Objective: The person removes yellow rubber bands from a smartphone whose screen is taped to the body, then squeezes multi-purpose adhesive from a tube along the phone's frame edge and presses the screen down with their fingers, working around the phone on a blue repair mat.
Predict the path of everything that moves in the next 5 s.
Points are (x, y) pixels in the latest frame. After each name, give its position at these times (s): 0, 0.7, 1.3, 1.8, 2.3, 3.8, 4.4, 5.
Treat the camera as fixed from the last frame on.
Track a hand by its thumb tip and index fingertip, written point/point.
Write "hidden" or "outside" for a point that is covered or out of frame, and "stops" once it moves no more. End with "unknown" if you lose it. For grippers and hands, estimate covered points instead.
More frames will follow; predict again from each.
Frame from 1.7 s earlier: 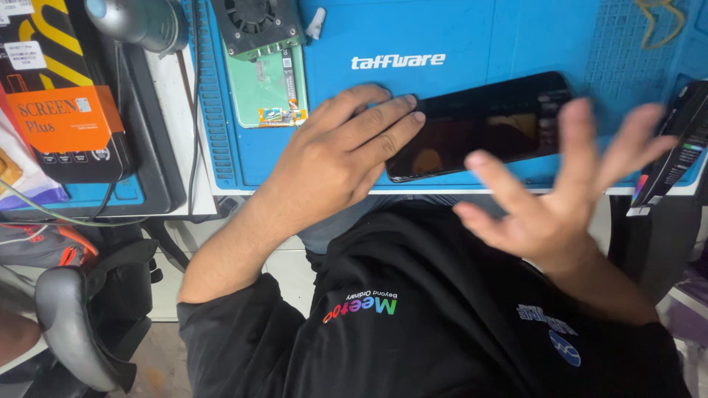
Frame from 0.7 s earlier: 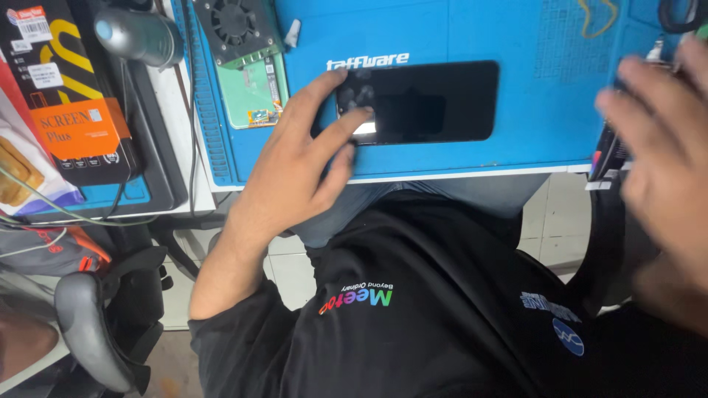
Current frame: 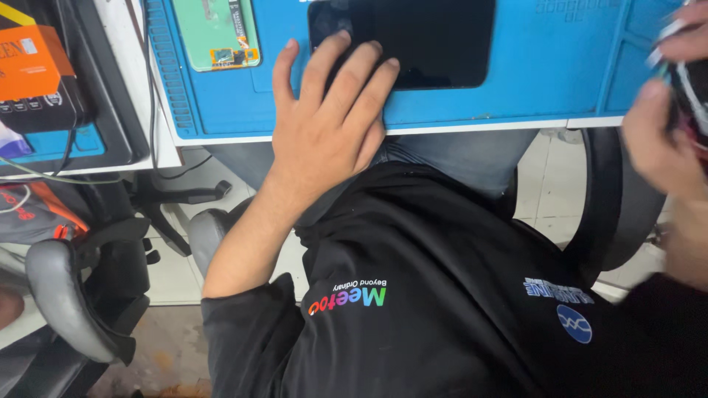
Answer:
black adhesive tube: (688, 97) (476, 154) (472, 157) (473, 156) (482, 160) (609, 73) stops
left hand: (368, 113)/(382, 65) (374, 103)/(387, 61) (371, 110)/(386, 62) (372, 115)/(386, 64) (367, 117)/(385, 66) (350, 104)/(370, 45) (358, 83)/(369, 44) (356, 77)/(367, 38)
right hand: (586, 117)/(617, 56) (440, 142)/(459, 112) (441, 140)/(451, 120) (448, 139)/(451, 129) (459, 142)/(460, 132) (448, 170)/(473, 126) (403, 157)/(416, 82) (418, 155)/(445, 74)

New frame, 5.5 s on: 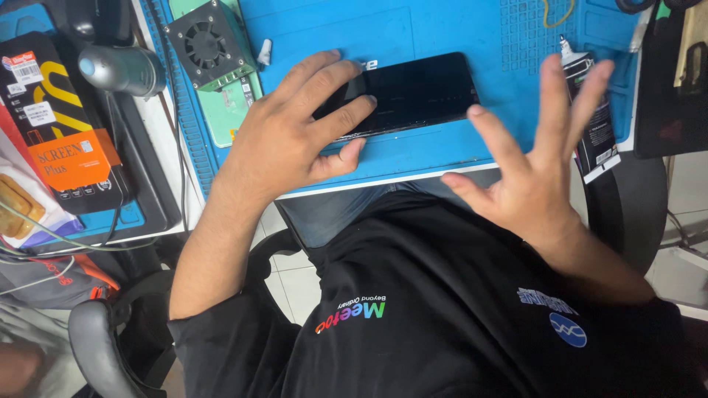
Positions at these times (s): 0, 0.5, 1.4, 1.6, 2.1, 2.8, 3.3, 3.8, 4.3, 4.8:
black smartphone: (394, 96) (394, 96) (389, 96) (388, 98) (380, 104) (383, 104) stops
black adhesive tube: (591, 115) (591, 115) (591, 115) (591, 115) (591, 115) (591, 115) (613, 145) (433, 226) (423, 220) (430, 220)
left hand: (359, 136)/(366, 104) (358, 135)/(366, 103) (360, 139)/(354, 99) (360, 138)/(355, 99) (345, 141)/(346, 96) (367, 193)/(362, 138) (364, 185)/(377, 149) (348, 143)/(382, 146) (352, 143)/(382, 147) (355, 141)/(384, 146)
right hand: (444, 180)/(468, 114) (432, 185)/(443, 123) (397, 181)/(392, 119) (459, 158)/(468, 100) (428, 158)/(439, 59) (620, 95)/(564, 88) (563, 183)/(581, 131) (408, 212)/(412, 190) (402, 196)/(401, 185) (408, 203)/(412, 187)

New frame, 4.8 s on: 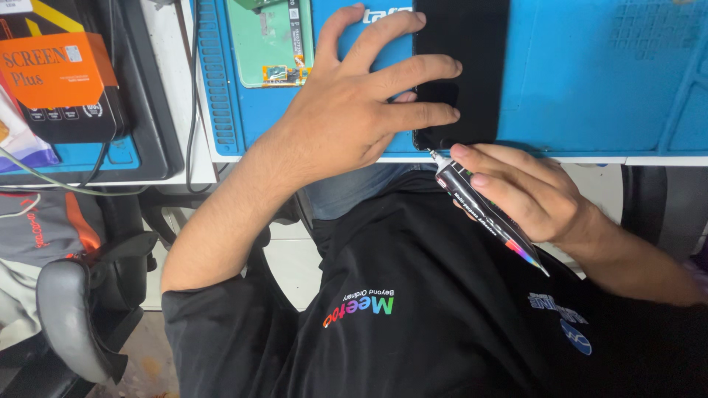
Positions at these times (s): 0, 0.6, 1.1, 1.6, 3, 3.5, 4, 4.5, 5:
black adhesive tube: (487, 211) (487, 210) (492, 210) (495, 209) (516, 209) (529, 207) (502, 208) (516, 209) (526, 208)
left hand: (407, 105)/(442, 116) (404, 104)/(442, 116) (399, 119)/(440, 119) (393, 124)/(439, 121) stops
right hand: (455, 188)/(479, 169) (452, 183)/(476, 167) (459, 190)/(484, 167) (460, 193)/(485, 168) (474, 195)/(504, 166) (487, 191)/(521, 163) (462, 195)/(490, 168) (473, 195)/(504, 168) (481, 195)/(514, 164)

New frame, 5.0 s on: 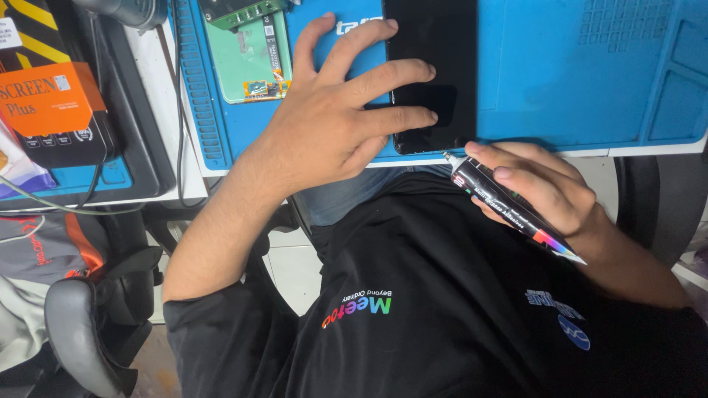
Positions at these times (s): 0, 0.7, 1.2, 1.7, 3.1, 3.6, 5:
black smartphone: (433, 66) (431, 67) (431, 68) (430, 67) (431, 69) (442, 90) (445, 87)
black adhesive tube: (509, 207) (527, 206) (544, 205) (525, 206) (641, 103) stops
right hand: (468, 195)/(494, 164) (481, 193)/(512, 161) (491, 185)/(527, 159) (476, 193)/(508, 162) (499, 193)/(594, 127) (455, 190)/(526, 145) (407, 229)/(415, 169)

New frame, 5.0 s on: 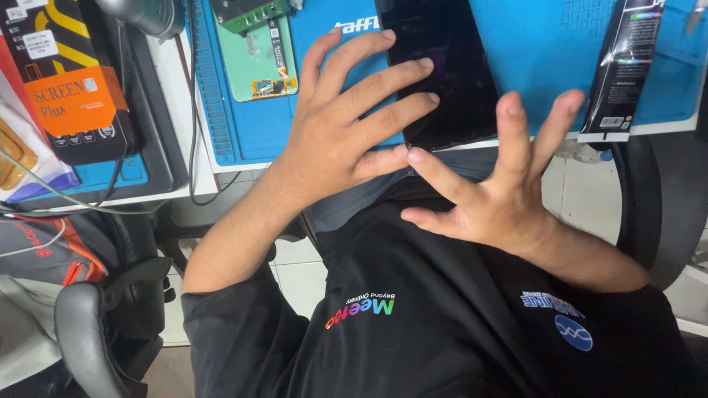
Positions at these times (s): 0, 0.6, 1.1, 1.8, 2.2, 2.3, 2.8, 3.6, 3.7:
black smartphone: (438, 64) (440, 59) (440, 58) (441, 56) (437, 59) (435, 59) (441, 55) (436, 51) (436, 50)
left hand: (418, 156)/(428, 99) (418, 154)/(424, 96) (421, 153)/(424, 95) (420, 148)/(425, 89) (417, 151)/(419, 91) (414, 148)/(417, 89) (421, 141)/(420, 82) (414, 131)/(413, 76) (414, 129)/(412, 74)
right hand: (411, 218)/(415, 154) (459, 202)/(488, 126) (414, 214)/(421, 148) (427, 211)/(438, 142) (450, 206)/(463, 136) (475, 199)/(496, 130) (456, 204)/(466, 122) (491, 183)/(504, 113) (483, 180)/(497, 111)

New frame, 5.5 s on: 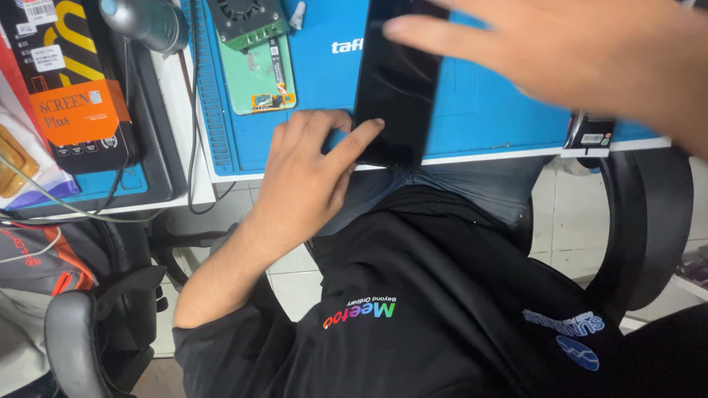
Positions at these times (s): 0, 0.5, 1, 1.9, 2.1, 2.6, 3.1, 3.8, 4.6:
black smartphone: (398, 77) (433, 81) stops
black adhesive tube: hidden hidden (628, 110) (451, 188) (448, 188) (454, 187) (460, 186) (467, 183) (482, 178)
left hand: (347, 161)/(379, 120) (335, 127)/(388, 90) (339, 143)/(381, 130) (339, 142)/(380, 131) (340, 140)/(382, 131) (340, 141)/(380, 130) (341, 140)/(380, 130) (339, 144)/(378, 131) (336, 144)/(379, 130)
right hand: (491, 29)/(390, 25) (509, 81)/(442, 15) (589, 112)/(606, 44) (423, 184)/(430, 149) (422, 186)/(426, 154) (425, 188)/(429, 156) (430, 189)/(434, 159) (437, 183)/(443, 154) (449, 180)/(457, 150)

